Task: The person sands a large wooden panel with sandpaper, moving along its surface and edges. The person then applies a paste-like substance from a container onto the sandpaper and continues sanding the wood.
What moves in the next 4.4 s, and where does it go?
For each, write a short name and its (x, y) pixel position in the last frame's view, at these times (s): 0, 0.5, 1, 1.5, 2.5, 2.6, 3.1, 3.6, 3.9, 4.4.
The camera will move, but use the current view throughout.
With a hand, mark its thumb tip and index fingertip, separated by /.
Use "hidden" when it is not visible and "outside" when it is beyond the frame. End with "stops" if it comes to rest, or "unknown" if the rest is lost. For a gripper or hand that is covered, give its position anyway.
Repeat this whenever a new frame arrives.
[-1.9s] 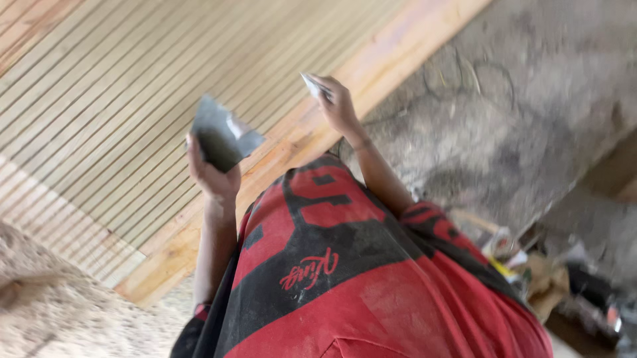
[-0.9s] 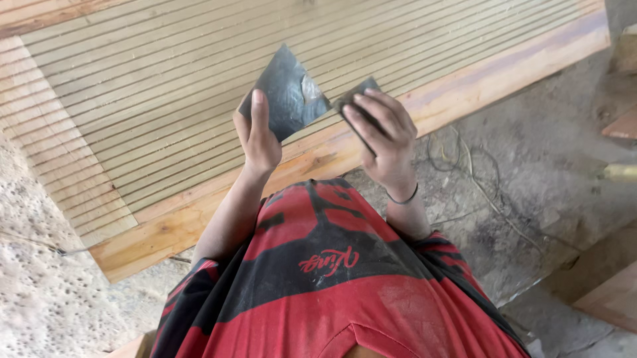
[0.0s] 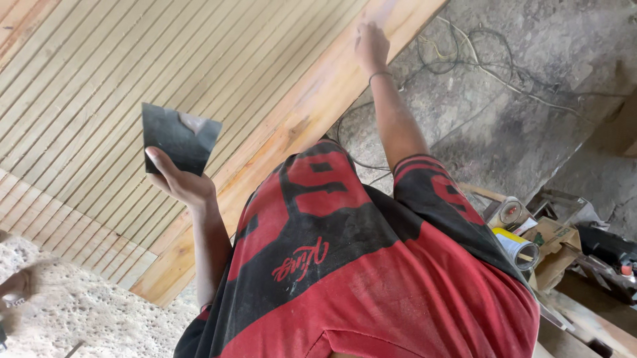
large dark metal scraper blade: (179, 139) (183, 155) (187, 153) (212, 139) (185, 224) (164, 253) (201, 263) (349, 288) (373, 281) (389, 265)
small metal putty scraper: hidden hidden hidden (307, 75) (205, 237) (179, 247) (226, 200) (224, 190) (232, 185) (268, 144)
left hand: (148, 153)/(162, 137) (156, 169)/(159, 161) (159, 165)/(160, 154) (184, 148)/(193, 131) (166, 244)/(174, 221) (152, 273)/(151, 245) (209, 286)/(199, 276) (364, 306)/(354, 298) (389, 301)/(378, 290) (400, 261)/(402, 281)
right hand: (358, 33)/(358, 25) (314, 83)/(316, 72) (357, 24)/(360, 17) (311, 78)/(302, 59) (223, 247)/(196, 252) (204, 255)/(172, 263) (234, 188)/(222, 214) (225, 187)/(226, 189) (235, 175)/(237, 183) (279, 138)/(277, 150)

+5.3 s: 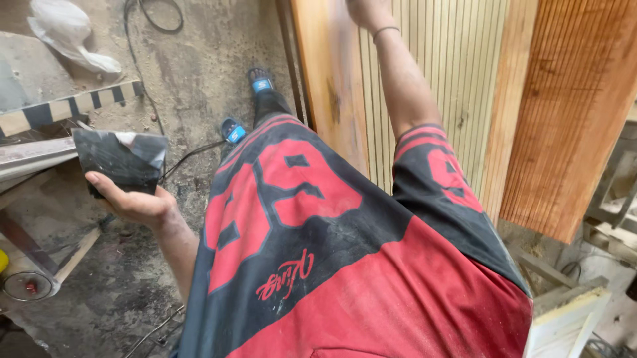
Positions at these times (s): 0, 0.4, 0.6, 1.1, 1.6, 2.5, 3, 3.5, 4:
large dark metal scraper blade: (120, 161) (131, 151) (138, 142) (171, 158) (201, 152) (209, 149) (196, 109) outside outside
small metal putty scraper: (341, 49) (339, 42) (337, 39) (345, 117) (335, 114) (274, 168) (246, 111) outside hidden
left hand: (86, 177)/(87, 159) (97, 166)/(98, 151) (102, 154)/(108, 140) (140, 173)/(146, 156) (162, 163)/(177, 138) (166, 160)/(175, 137) (175, 104)/(191, 73) outside outside

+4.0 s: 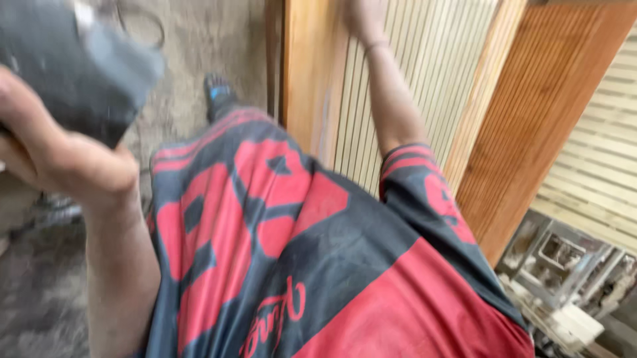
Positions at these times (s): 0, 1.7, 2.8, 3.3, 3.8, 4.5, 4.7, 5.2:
large dark metal scraper blade: (75, 70) (97, 186) (209, 186) (166, 219) (169, 272) (134, 240) (136, 259) (119, 297)
small metal putty scraper: hidden hidden (257, 260) (216, 257) (209, 229) (231, 191) (206, 211) (150, 267)
left hand: (79, 115)/outside (51, 204)/(57, 188) (159, 196)/(171, 166) (114, 238)/(120, 212) (146, 264)/(174, 240) (88, 246)/(77, 211) (104, 259)/(117, 228) (96, 303)/(102, 265)
right hand: (341, 8)/(332, 6) (337, 32)/(336, 34) (285, 271)/(275, 278) (230, 265)/(206, 272) (187, 213)/(214, 201) (219, 182)/(231, 169) (212, 213)/(199, 203) (168, 278)/(130, 283)

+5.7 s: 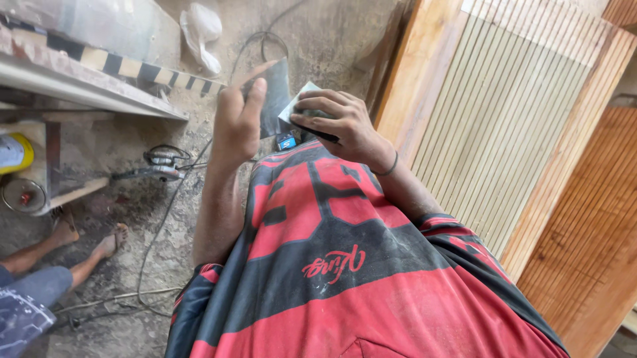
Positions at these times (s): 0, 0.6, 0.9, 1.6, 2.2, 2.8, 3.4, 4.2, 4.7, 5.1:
large dark metal scraper blade: (269, 97) (289, 98) (279, 14) (259, 1) outside outside (254, 1) (253, 16) stops
small metal putty scraper: (305, 109) (370, 76) (403, 34) outside outside outside outside (471, 2) (462, 19) (461, 2)
left hand: (258, 83)/(274, 69) (276, 67)/(284, 74) (261, 2)/(276, 15) (250, 36)/(265, 34) outside outside outside (235, 7)/(258, 15) (241, 3)/(266, 9) (240, 8)/(264, 15)
right hand: (310, 131)/(290, 116) (374, 89)/(377, 72) (406, 45)/(403, 26) outside outside (467, 13)/outside (469, 10)/outside (476, 5)/outside (466, 21)/(457, 17) (456, 9)/outside

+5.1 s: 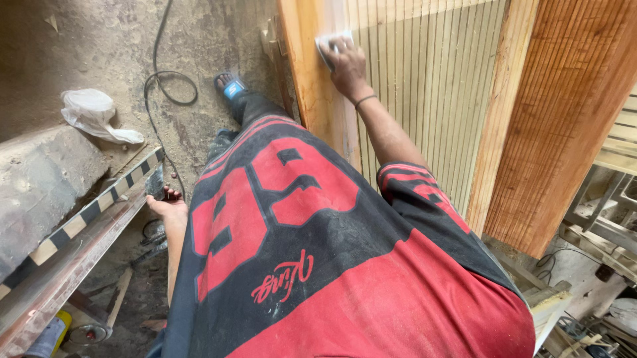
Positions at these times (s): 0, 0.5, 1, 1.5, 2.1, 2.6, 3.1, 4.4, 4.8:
large dark metal scraper blade: (154, 183) (165, 168) (189, 97) (226, 146) (160, 163) (200, 98) outside outside outside
small metal putty scraper: (333, 47) (319, 33) (289, 64) (269, 190) (231, 140) (213, 7) outside outside outside
left hand: (134, 190)/(159, 180) (143, 158)/(155, 159) (172, 103)/(183, 84) (203, 154)/(205, 128) (129, 174)/(139, 152) (165, 50)/(186, 46) outside outside outside
right hand: (333, 57)/(321, 50) (322, 51)/(307, 38) (304, 77)/(290, 48) (294, 202)/(277, 199) (258, 150)/(234, 142) outside outside outside outside

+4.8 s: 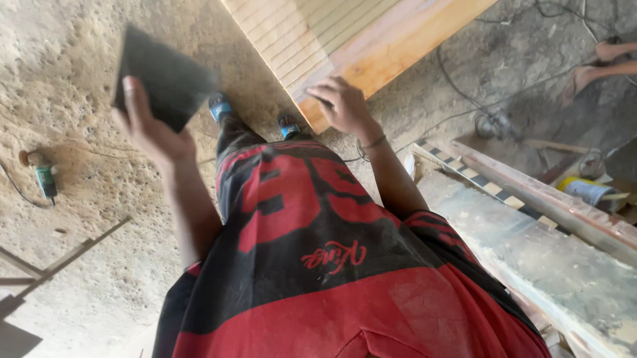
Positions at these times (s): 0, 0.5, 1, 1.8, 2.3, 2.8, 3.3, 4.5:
large dark metal scraper blade: (163, 79) (103, 127) (114, 138) (121, 159) (130, 160) (126, 163) (173, 113) (211, 119)
small metal putty scraper: (320, 96) (306, 57) (302, 55) (296, 46) (294, 44) (294, 33) (257, 51) (290, 132)
left hand: (132, 82)/(132, 74) (68, 133)/(85, 130) (80, 146)/(96, 144) (90, 168)/(107, 170) (97, 166)/(111, 164) (96, 171)/(106, 170) (130, 117)/(149, 95) (180, 114)/(179, 110)
right hand: (319, 99)/(305, 91) (307, 78)/(292, 60) (308, 69)/(292, 59) (304, 58)/(286, 50) (300, 51)/(286, 49) (293, 47)/(280, 37) (274, 61)/(253, 43) (309, 139)/(287, 134)

